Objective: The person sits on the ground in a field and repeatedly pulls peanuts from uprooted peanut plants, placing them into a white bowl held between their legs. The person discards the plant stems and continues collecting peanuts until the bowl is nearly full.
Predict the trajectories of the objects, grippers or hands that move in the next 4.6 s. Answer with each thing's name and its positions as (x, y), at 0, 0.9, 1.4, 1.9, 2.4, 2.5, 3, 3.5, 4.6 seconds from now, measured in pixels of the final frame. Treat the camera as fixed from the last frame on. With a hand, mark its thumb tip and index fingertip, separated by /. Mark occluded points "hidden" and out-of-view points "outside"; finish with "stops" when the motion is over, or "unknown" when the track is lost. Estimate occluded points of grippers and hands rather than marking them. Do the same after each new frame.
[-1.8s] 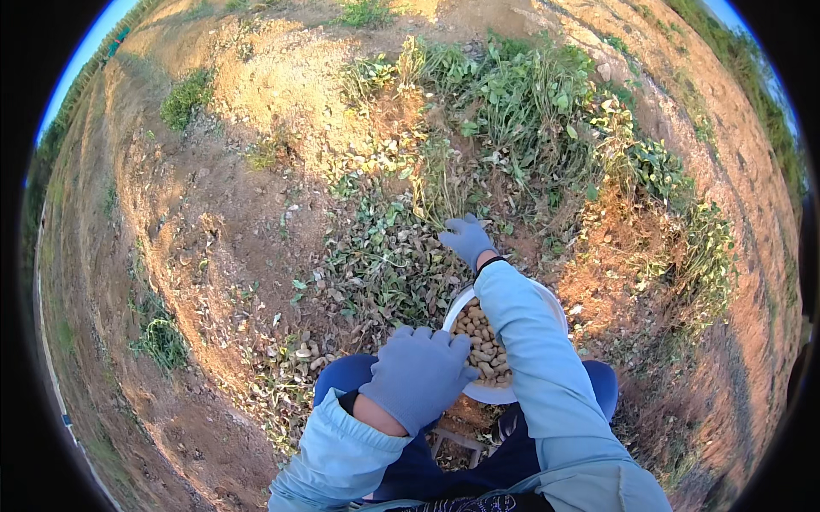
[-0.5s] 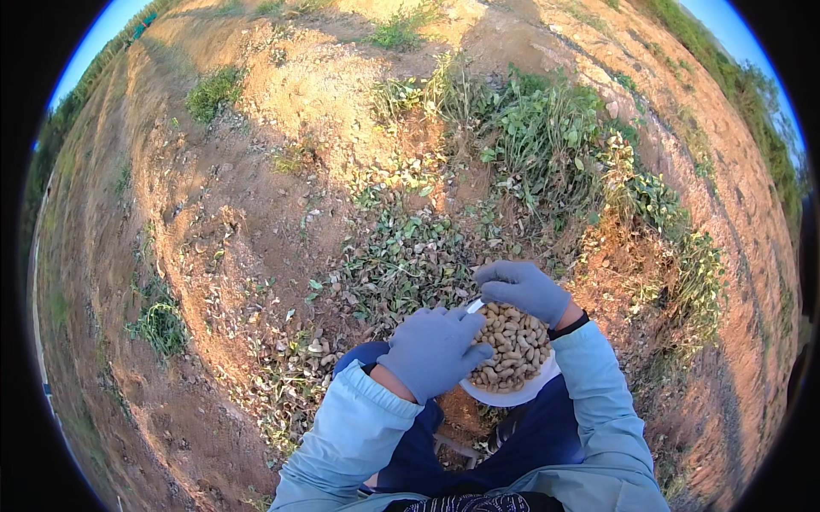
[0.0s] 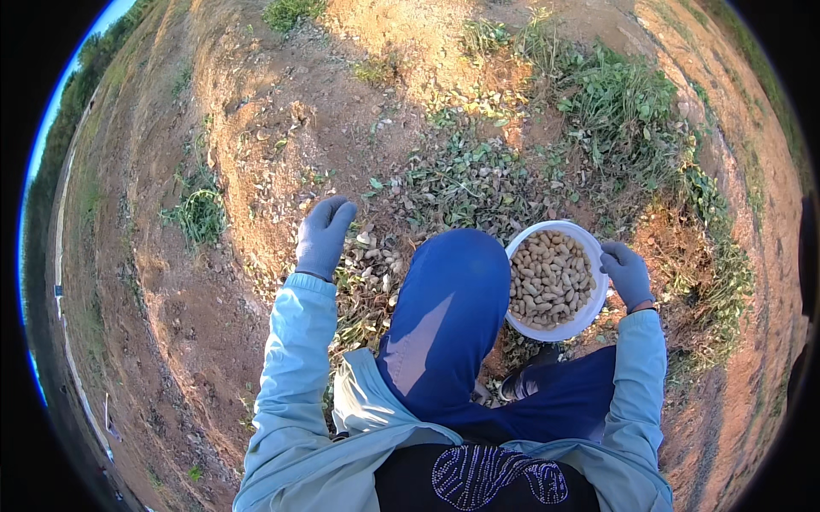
large leafy peanut plant: (359, 305) (359, 305) (330, 294) (301, 227) (444, 86) (444, 69) (544, 3) (512, 80) (512, 94)
left hand: (353, 211)/(347, 203) (334, 297)/(311, 278) (326, 279)/(319, 261) (321, 230)/(323, 200) (454, 130)/(495, 123) (486, 122)/(528, 119) (555, 173)/(548, 122) (604, 185)/(596, 167) (594, 169)/(593, 167)
right hand: (603, 256)/(604, 248) (621, 279)/(622, 273) (612, 279)/(613, 270) (588, 243)/(590, 230) (547, 185)/(561, 148) (555, 177)/(565, 149) (606, 156)/(612, 146) (623, 174)/(627, 160) (622, 167)/(624, 164)

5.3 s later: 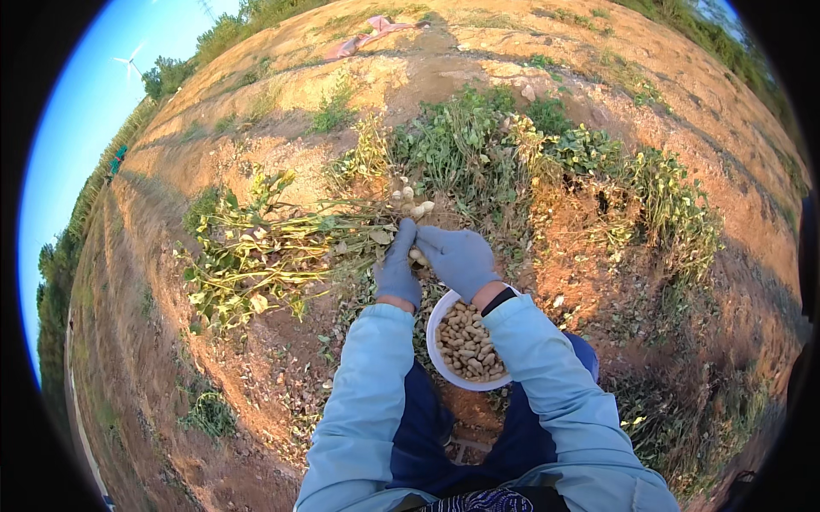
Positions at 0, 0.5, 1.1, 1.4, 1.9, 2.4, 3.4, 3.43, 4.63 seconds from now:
large leafy peanut plant: (311, 243) (316, 255) (350, 237) (341, 239) (341, 225) (326, 255) (357, 240) (358, 240) (373, 240)
left hand: (400, 221)/(414, 225) (365, 217)/(399, 218) (401, 221)/(433, 229) (404, 224)/(425, 230) (393, 221)/(415, 234) (380, 219)/(402, 227) (410, 220)/(425, 232) (404, 220)/(419, 232) (434, 225)/(449, 228)
right hand: (422, 242)/(422, 238) (456, 297)/(462, 279) (425, 242)/(441, 233) (425, 250)/(433, 232) (434, 257)/(426, 246) (457, 283)/(448, 260) (437, 285)/(442, 277) (438, 290)/(442, 282) (461, 244)/(459, 237)

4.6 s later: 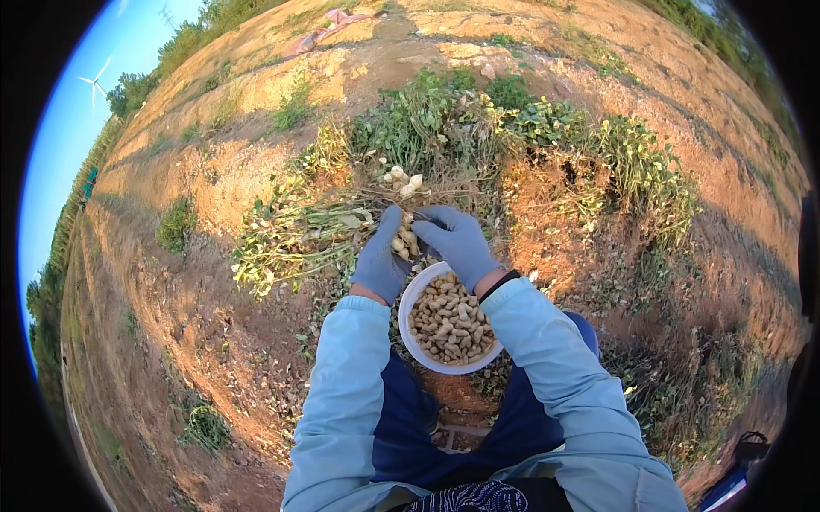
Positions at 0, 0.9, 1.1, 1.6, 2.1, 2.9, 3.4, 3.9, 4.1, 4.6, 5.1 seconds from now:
large leafy peanut plant: (331, 230) (337, 225) (336, 213) (347, 221) (349, 232) (344, 221) (349, 217) (349, 217) (355, 218) (346, 239) (352, 219)
left hand: (391, 209)/(407, 211) (393, 207)/(414, 209) (385, 208)/(395, 224) (362, 204)/(396, 206) (376, 206)/(402, 207) (397, 205)/(409, 224) (391, 202)/(406, 228) (388, 204)/(414, 212) (390, 204)/(416, 220) (363, 204)/(398, 209) (380, 203)/(403, 210)
right hand: (419, 226)/(418, 219) (414, 234)/(417, 228) (412, 242)/(419, 238) (420, 242)/(427, 241) (407, 258)/(411, 259) (420, 225)/(424, 224) (420, 221)/(417, 214) (417, 222)/(415, 216) (413, 222)/(415, 217) (419, 243)/(419, 235) (421, 222)/(423, 227)

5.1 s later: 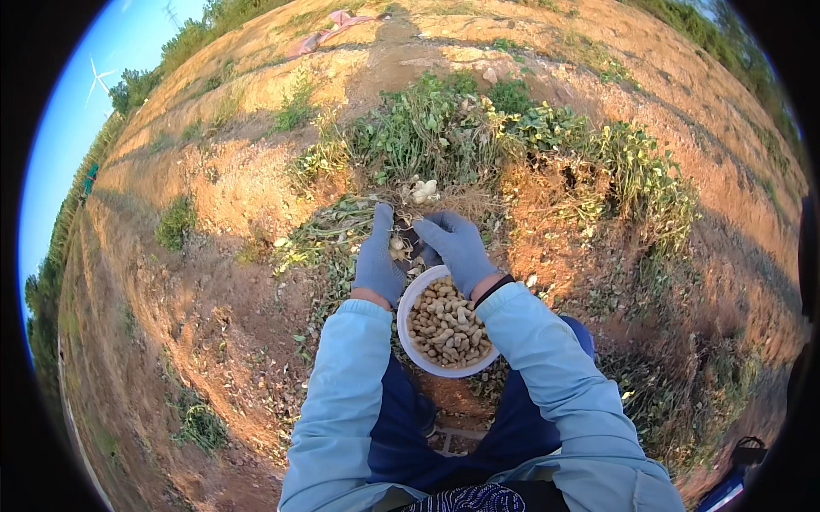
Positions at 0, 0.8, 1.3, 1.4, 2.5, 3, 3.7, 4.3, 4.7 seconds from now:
large leafy peanut plant: (350, 221) (332, 233) (352, 224) (352, 224) (331, 242) (315, 221) (299, 223) (290, 223) (312, 223)
left hand: (377, 206)/(401, 213) (367, 208)/(394, 214) (379, 207)/(408, 227) (380, 208)/(408, 226) (362, 204)/(389, 214) (378, 211)/(381, 224) (396, 229)/(399, 222) (380, 211)/(384, 216) (376, 210)/(390, 217)
right hand: (419, 225)/(421, 230) (408, 245)/(413, 237) (409, 247)/(413, 241) (410, 245)/(413, 241) (421, 276)/(411, 258) (424, 230)/(420, 217) (431, 219)/(429, 207) (431, 205)/(430, 186) (405, 227)/(410, 222)

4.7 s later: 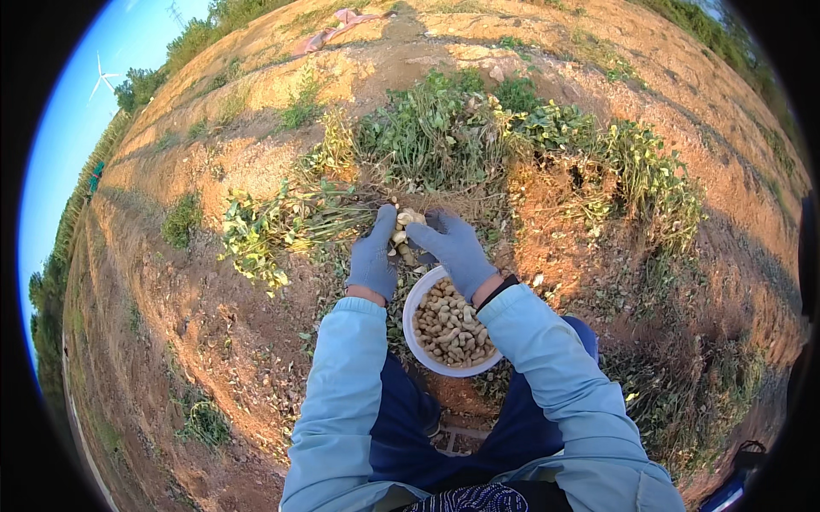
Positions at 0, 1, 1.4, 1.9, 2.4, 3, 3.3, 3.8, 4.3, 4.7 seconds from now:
large leafy peanut plant: (320, 220) (325, 228) (319, 223) (324, 212) (353, 222) (353, 230) (356, 228) (344, 238) (347, 244) (333, 220)
left hand: (385, 208)/(399, 215) (407, 213)/(411, 226) (404, 214)/(411, 225) (415, 222)/(418, 226) (416, 213)/(428, 223) (393, 204)/(428, 207) (398, 208)/(433, 217) (406, 208)/(431, 214) (393, 207)/(430, 218) (398, 213)/(409, 228)
right hand: (414, 225)/(419, 220) (420, 221)/(427, 227) (414, 225)/(425, 226) (424, 228)/(428, 235) (432, 248)/(437, 242) (421, 253)/(426, 253) (423, 262)/(428, 258) (429, 242)/(435, 241) (430, 279)/(432, 277) (455, 235)/(452, 213)

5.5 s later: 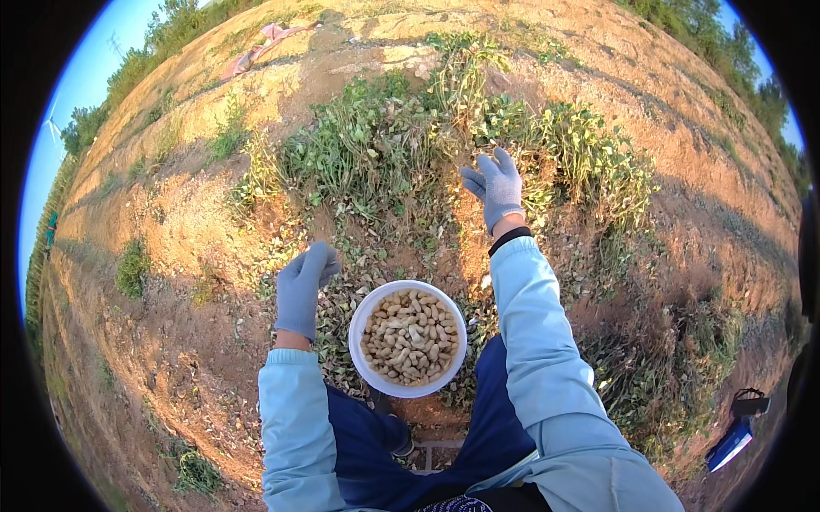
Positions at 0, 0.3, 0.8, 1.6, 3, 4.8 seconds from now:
large leafy peanut plant: (461, 87) (490, 132) (490, 132) hidden hidden hidden
left hand: (317, 245)/(328, 253) (280, 249)/(287, 246) (329, 447)/(294, 447) (305, 456)/(279, 457) (298, 401)/(296, 403) (303, 449)/(284, 454)
right hand: (481, 160)/(492, 153) (464, 180)/(461, 177) (452, 198)/(450, 196) (446, 226)/(445, 221) (426, 263)/(425, 254) (386, 316)/(378, 308)

